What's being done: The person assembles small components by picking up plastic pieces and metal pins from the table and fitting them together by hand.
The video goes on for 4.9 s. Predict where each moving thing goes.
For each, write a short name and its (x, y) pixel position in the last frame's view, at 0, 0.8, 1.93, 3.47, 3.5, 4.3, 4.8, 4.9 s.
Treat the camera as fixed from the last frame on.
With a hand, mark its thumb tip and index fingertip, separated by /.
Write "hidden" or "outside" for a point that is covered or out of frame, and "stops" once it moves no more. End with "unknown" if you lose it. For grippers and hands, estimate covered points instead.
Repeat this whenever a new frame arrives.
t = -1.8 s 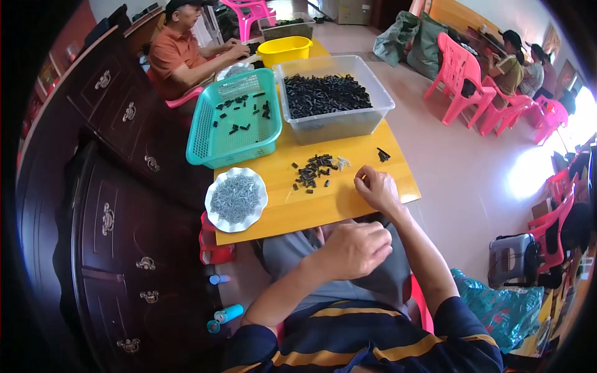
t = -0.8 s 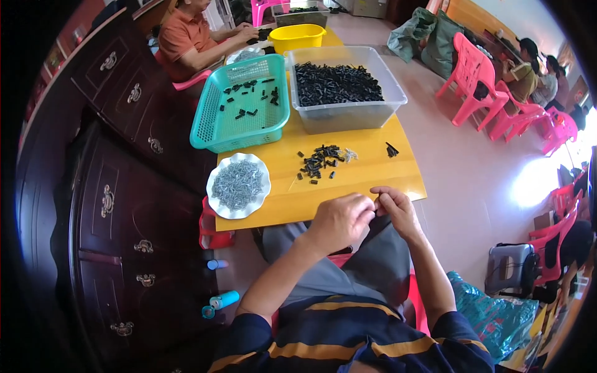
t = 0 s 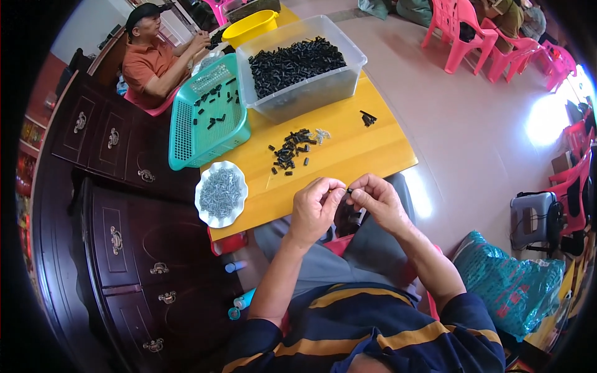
small black plastic piece: (349, 190) (352, 192) (351, 188) (342, 197) (342, 197) (349, 203) stops
left hand: (342, 189)/(339, 188) (333, 192)/(331, 176) (289, 164)/(284, 165) (334, 199)/(333, 193) (335, 199)/(334, 194) (349, 212)/(346, 200) (355, 212)/(355, 188) (356, 210)/(356, 188)
right hand: (354, 191)/(350, 190) (358, 191)/(354, 188) (357, 188)/(354, 187) (351, 194)/(346, 194) (351, 194)/(346, 195) (357, 190)/(348, 198) (360, 191)/(342, 200) (360, 190)/(343, 199)

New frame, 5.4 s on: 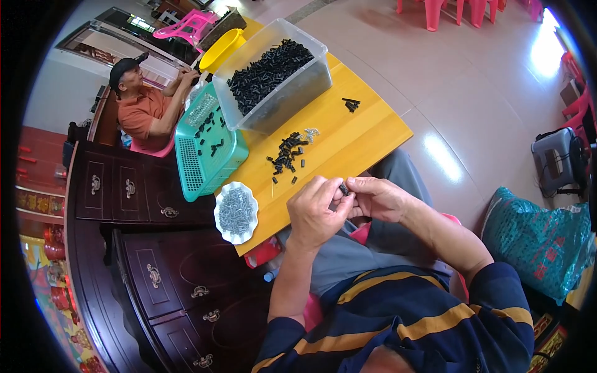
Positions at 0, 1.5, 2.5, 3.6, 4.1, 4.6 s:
left hand: (347, 194)/(342, 182) (354, 193)/(349, 177) (353, 193)/(345, 180) (345, 199)/(342, 184) (315, 197)/(316, 198) (324, 196)/(320, 195)
right hand: (351, 176)/(336, 189) (354, 180)/(341, 191) (353, 183)/(341, 189) (346, 187)/(340, 201) (326, 198)/(325, 205) (327, 193)/(328, 202)

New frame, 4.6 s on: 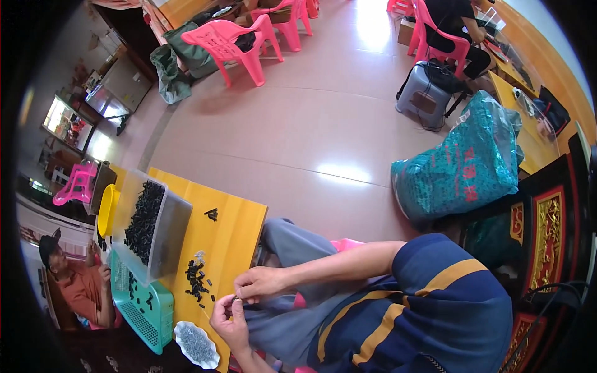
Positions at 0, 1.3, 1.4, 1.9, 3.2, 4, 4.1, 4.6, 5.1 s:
left hand: (236, 299)/(234, 299) (158, 316)/(149, 311) (166, 314)/(160, 309) (217, 298)/(212, 297) (215, 275)/(205, 271) (208, 269)/(203, 266) (208, 268)/(203, 266) (207, 266)/(204, 266) (208, 263)/(206, 266)
right hand: (237, 295)/(244, 300) (260, 300)/(258, 299) (260, 300)/(258, 299) (259, 300)/(257, 298) (248, 281)/(247, 283) stops

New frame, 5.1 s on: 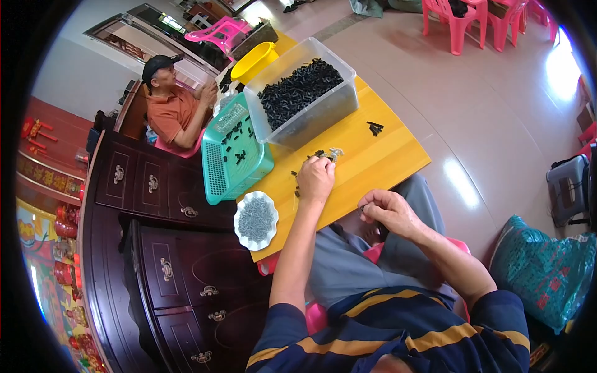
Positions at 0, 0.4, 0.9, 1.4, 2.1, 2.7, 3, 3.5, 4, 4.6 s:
left hand: (333, 164)/(329, 165) (334, 169)/(330, 170) (346, 181)/(341, 181) (359, 192)/(359, 193) (360, 200)/(360, 193) outside outside (354, 337)/(369, 341) (293, 189)/(289, 182) (297, 184)/(294, 184)
right hand: (367, 208)/(361, 208) (368, 206)/(362, 205) (368, 202)/(363, 201) (373, 193)/(362, 192) (372, 196)/(364, 197) (375, 194)/(368, 194) stops

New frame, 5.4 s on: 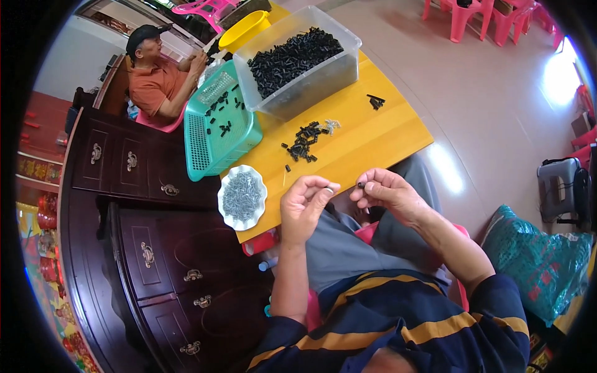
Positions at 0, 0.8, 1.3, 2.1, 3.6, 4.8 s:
small black plastic piece: (361, 186) (354, 196) (357, 196) (354, 197) (357, 201) (354, 205)
thin metal pin: (329, 189) (346, 198) (350, 197) hidden hidden hidden
left hand: (330, 190)/(328, 183) (347, 201)/(343, 195) (350, 201)/(346, 197) (349, 200)/(346, 194) (359, 210)/(354, 192) (357, 211)/(356, 192)
right hand: (368, 183)/(361, 183) (363, 193)/(358, 191) (364, 192)/(359, 191) (364, 190)/(358, 192) (362, 194)/(354, 197) (361, 196)/(348, 205)

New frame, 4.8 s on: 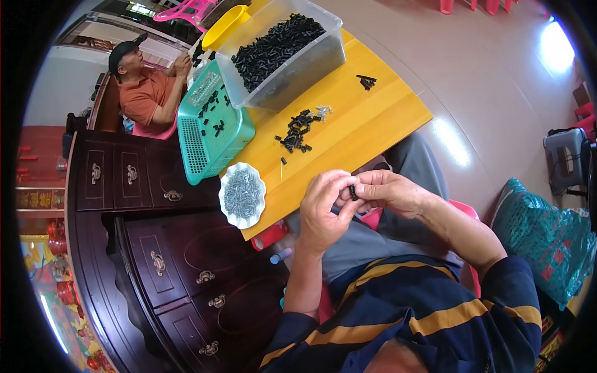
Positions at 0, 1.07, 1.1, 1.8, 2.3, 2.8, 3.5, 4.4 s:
small black plastic piece: (353, 193) (357, 184) (356, 183) hidden hidden (359, 176) hidden hidden
left hand: (357, 199)/(353, 180) (358, 185)/(357, 170) (359, 185)/(357, 170) (361, 182)/(358, 166) (361, 179)/(360, 163) (363, 182)/(358, 164) (231, 164)/(223, 151) (272, 139)/(271, 136)
right hand: (358, 183)/(346, 193) (366, 177)/(353, 188) (366, 176)/(354, 188) (363, 173)/(361, 190) (363, 172)/(365, 189) (365, 168)/(362, 187) (354, 209)/(356, 208) (357, 202)/(357, 198)

